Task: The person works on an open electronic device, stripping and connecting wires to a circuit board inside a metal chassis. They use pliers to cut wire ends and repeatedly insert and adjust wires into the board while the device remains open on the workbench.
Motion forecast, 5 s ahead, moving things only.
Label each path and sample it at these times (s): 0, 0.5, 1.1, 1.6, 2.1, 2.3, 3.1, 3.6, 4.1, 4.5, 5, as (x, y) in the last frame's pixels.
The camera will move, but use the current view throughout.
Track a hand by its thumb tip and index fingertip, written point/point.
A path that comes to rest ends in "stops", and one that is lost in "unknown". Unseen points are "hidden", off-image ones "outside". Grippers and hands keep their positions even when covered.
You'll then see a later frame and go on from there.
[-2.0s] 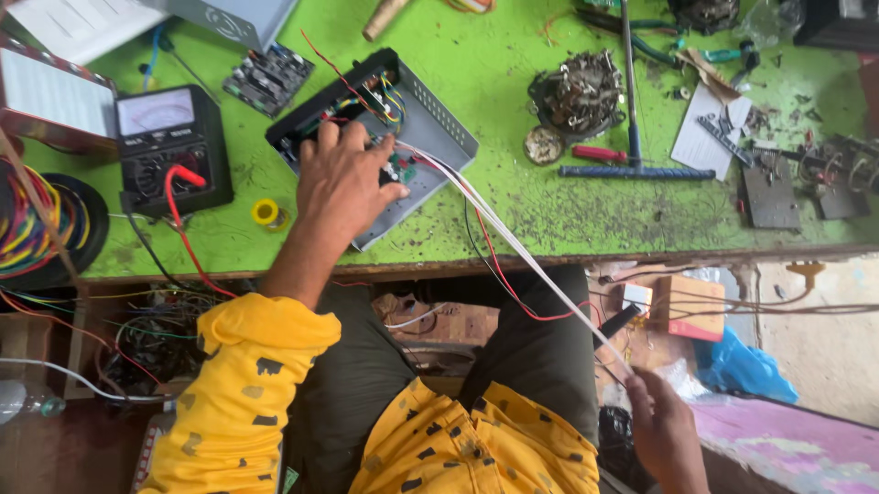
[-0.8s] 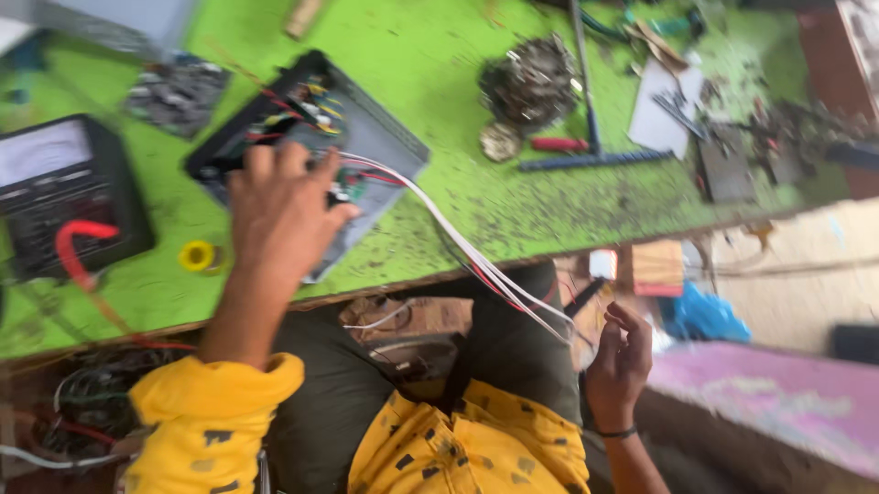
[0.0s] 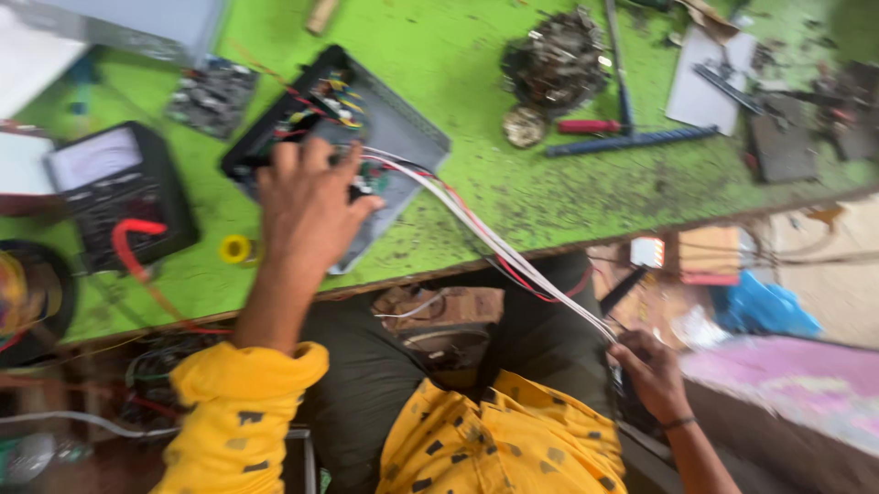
white, red and black wire bundle: (494, 244) (494, 242) (505, 249) (507, 240) (523, 227) (520, 218) (500, 217) (505, 234) (482, 211) (474, 226) (448, 244)
wire stripper pliers with red and black handles: hidden hidden hidden hidden outside outside outside (728, 329) (605, 442) (773, 372) (615, 397)
left hand: (379, 210)/(356, 149) (380, 208)/(353, 145) (421, 187)/(424, 170) (425, 187)/(424, 165) (451, 172)/(448, 172) (476, 181)/(469, 173) (476, 174)/(465, 168) (438, 184)/(430, 157) (620, 312)/(621, 288) (691, 324)/(692, 317) (611, 328)/(634, 333)
right hand: (596, 331)/(598, 334) (593, 332)/(600, 320) (608, 334)/(611, 320) (630, 342)/(629, 330) (669, 237)/(675, 225) (653, 145)/(666, 125) outside (766, 330)/(718, 324) (575, 419)/(569, 389) (739, 422)/(711, 353) (610, 467)/(579, 367)

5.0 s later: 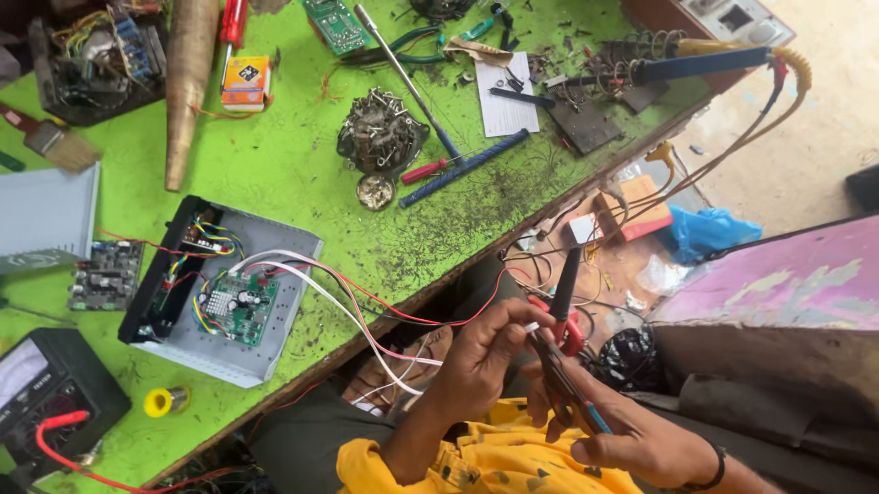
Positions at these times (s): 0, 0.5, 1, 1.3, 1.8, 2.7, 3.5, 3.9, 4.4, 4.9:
white, red and black wire bundle: (360, 316) (349, 322) (337, 323) (328, 328) (326, 326) (307, 279) (292, 254) (302, 259) (309, 259) (349, 273)
wire stripper pliers with red and black handles: (567, 384) (562, 398) (535, 395) (515, 384) (507, 388) (449, 343) (418, 305) (421, 327) (420, 345) (498, 182)
left hand: (525, 328)/(550, 322) (523, 356)/(538, 341) (491, 367)/(509, 345) (462, 349)/(482, 327) (454, 368)/(463, 347) (399, 318)/(408, 300) (361, 284)/(369, 272) (374, 302)/(373, 294) (386, 317)/(383, 302) (483, 275)/(477, 267)
right hand: (574, 454)/(527, 371) (579, 464)/(530, 385) (551, 458)/(514, 395) (534, 448)/(491, 381) (533, 448)/(487, 398) (477, 376)/(418, 334) (448, 326)/(386, 298) (454, 331)/(392, 316) (438, 358)/(379, 333) (509, 204)/(484, 148)

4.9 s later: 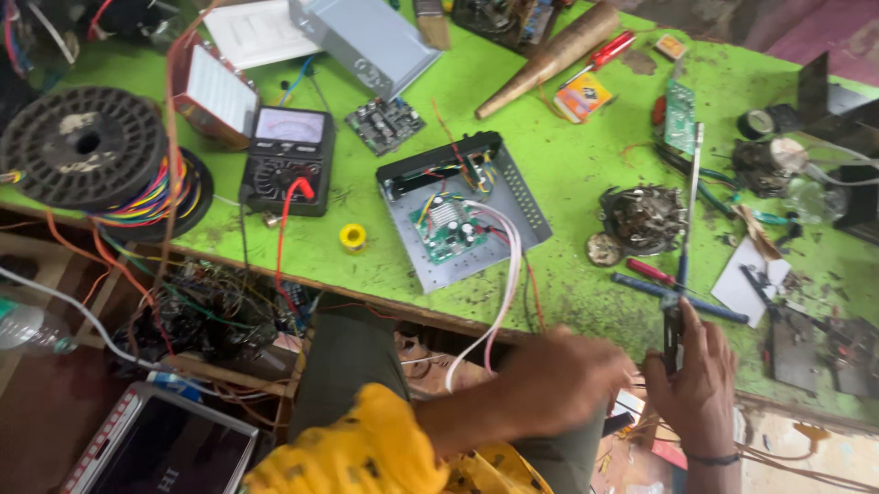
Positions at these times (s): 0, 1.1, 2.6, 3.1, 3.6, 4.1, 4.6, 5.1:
open grey metal chassis with circuit board: (461, 210) (472, 257) (478, 262) stops
white, red and black wire bundle: (511, 281) (496, 365) stops
left hand: (625, 390)/(620, 379) (443, 346)/(420, 350) (443, 328)/(440, 286) (438, 316)/(440, 283) stops
right hand: (656, 353)/(687, 302) (471, 310)/(475, 275) (475, 313)/(475, 276) (482, 325)/(488, 270) (504, 309)/(511, 283) (503, 307)/(511, 288) stops

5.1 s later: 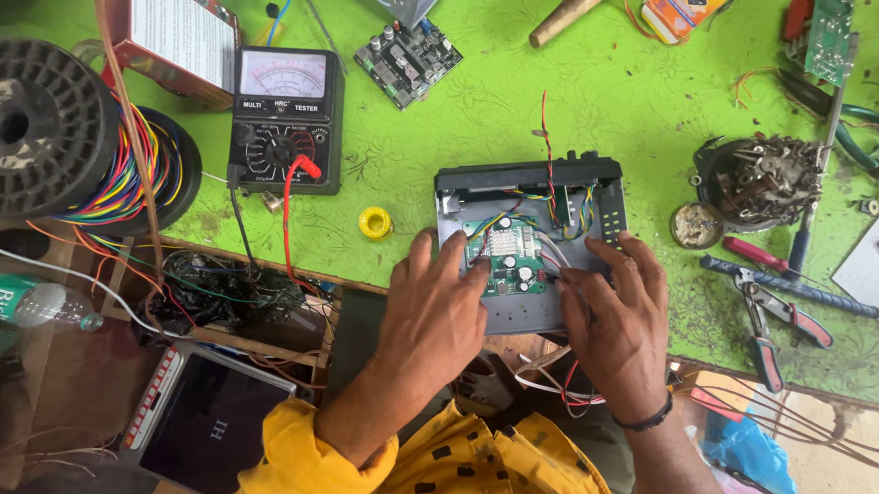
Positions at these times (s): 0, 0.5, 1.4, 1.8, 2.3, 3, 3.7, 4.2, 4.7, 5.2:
open grey metal chassis with circuit board: (529, 244) (528, 245) (526, 244) (525, 242) (521, 242) (517, 230) (535, 244) stops
small black strip: hidden hidden hidden hidden hidden hidden (870, 241) (856, 249) (529, 363) (466, 342)
left hand: (478, 305)/(480, 262) (478, 307)/(478, 262) (474, 307)/(476, 262) (470, 307)/(473, 262) (470, 308)/(471, 260) (460, 278)/(461, 240) (443, 362)/(448, 322) (483, 348)/(488, 299) (524, 383)/(531, 341) (465, 350)/(469, 338)
right hand: (567, 289)/(570, 275) (568, 290)/(571, 276) (565, 293)/(566, 277) (563, 294)/(565, 277) (559, 291)/(563, 275) (592, 288)/(602, 265) outside outside (552, 378)/(550, 366) outside

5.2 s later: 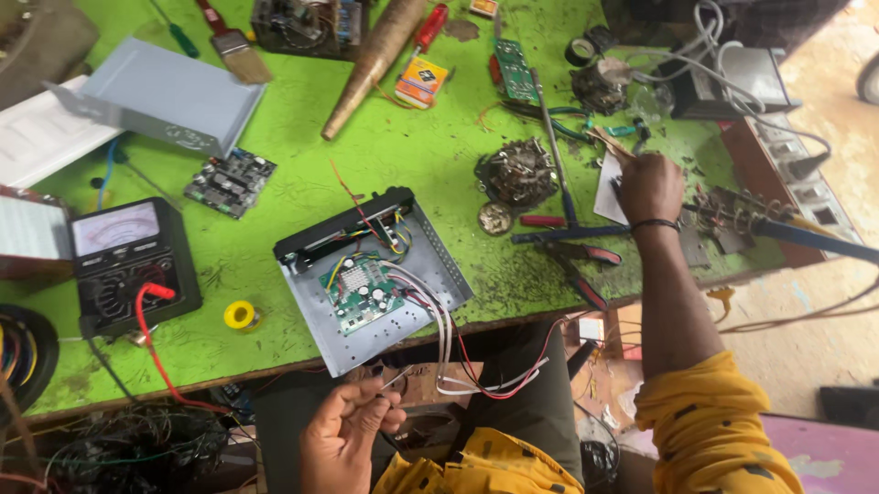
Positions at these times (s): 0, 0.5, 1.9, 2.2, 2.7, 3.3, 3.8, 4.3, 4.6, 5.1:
small black strip: (383, 392) (392, 389) (433, 393) (430, 398) hidden hidden hidden hidden hidden hidden
left hand: (383, 400)/(385, 388) (386, 394)/(387, 386) (430, 395)/(440, 401) (427, 404)/(436, 406) (420, 398)/(414, 383) (357, 294)/(354, 263) (366, 278)/(360, 270) (367, 283)/(361, 268) (361, 349)/(349, 344) (388, 394)/(376, 370)
right hand: (626, 148)/(628, 154) (613, 164)/(633, 172) (508, 290)/(505, 286) (505, 286)/(503, 277) (501, 296)/(498, 287) (433, 307)/(427, 298) (426, 305)/(420, 292) (426, 297)/(421, 284) (455, 309)/(450, 299) (491, 400)/(498, 337)

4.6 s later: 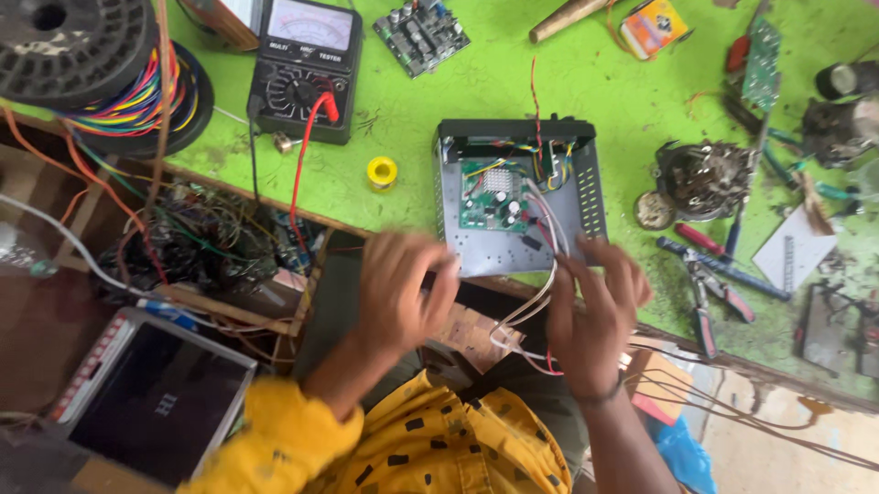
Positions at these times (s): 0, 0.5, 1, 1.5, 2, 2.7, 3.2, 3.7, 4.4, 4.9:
white, red and black wire bundle: (549, 281) (549, 281) (549, 281) (549, 281) (549, 281) (549, 281) (549, 281) (568, 292) (567, 300) (567, 304)
wooden drawer with compartments: hidden (487, 301) (484, 323) (481, 331) stops
left hand: (459, 264)/(450, 253) (435, 315)/(435, 288) (395, 365)/(402, 343) (352, 350)/(350, 336) (361, 349)/(357, 332) (359, 348)/(355, 337) (350, 347)/(342, 327) (468, 325)/(470, 324) (476, 296)/(483, 287) (461, 311)/(463, 311)
right hand: (563, 277)/(563, 264) (524, 372)/(562, 322) (467, 356)/(479, 314) (495, 352)/(490, 319) (469, 335)/(470, 314) (461, 332)/(477, 335) (401, 343)/(405, 313) (521, 379)/(517, 366) (580, 392)/(580, 383) (601, 392)/(598, 383)

